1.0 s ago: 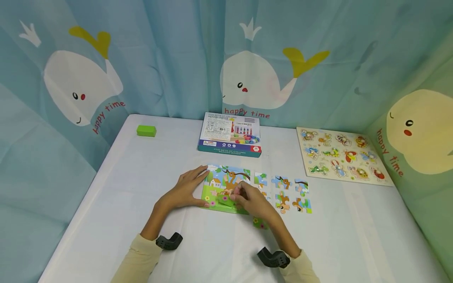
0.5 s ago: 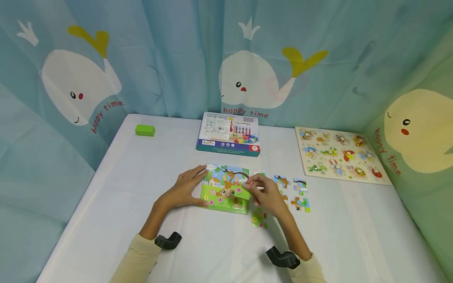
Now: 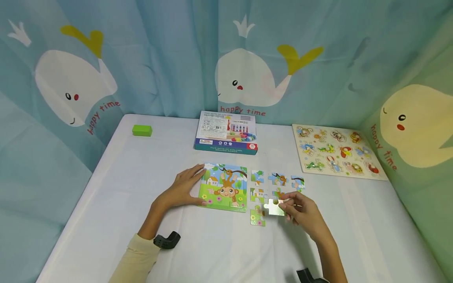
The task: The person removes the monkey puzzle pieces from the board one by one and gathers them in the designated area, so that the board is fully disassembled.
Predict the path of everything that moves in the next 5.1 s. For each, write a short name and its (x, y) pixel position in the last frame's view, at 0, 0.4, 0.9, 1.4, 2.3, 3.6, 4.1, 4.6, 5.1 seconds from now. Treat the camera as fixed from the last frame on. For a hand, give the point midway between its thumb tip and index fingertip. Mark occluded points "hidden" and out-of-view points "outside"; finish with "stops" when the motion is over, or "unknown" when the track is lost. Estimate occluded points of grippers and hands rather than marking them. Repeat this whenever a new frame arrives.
green jigsaw piece with pink flower: (275, 208) (280, 220) (280, 221) (280, 221) (280, 221) hidden hidden hidden hidden
right hand: (288, 202) (296, 215) (296, 218) (297, 219) (297, 219) (244, 197) stops

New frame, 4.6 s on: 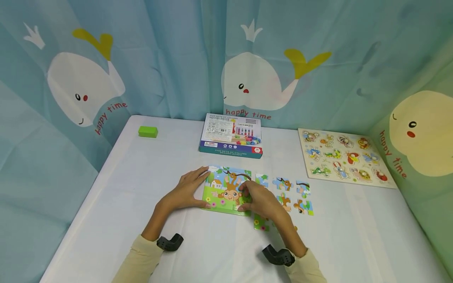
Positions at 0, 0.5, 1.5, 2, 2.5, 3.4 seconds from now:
green corner jigsaw piece with monkey arm: (243, 203) (242, 200) (250, 195) (302, 213) (310, 229) (308, 230)
right hand: (247, 201) (248, 201) (262, 190) (313, 206) (323, 223) (323, 225)

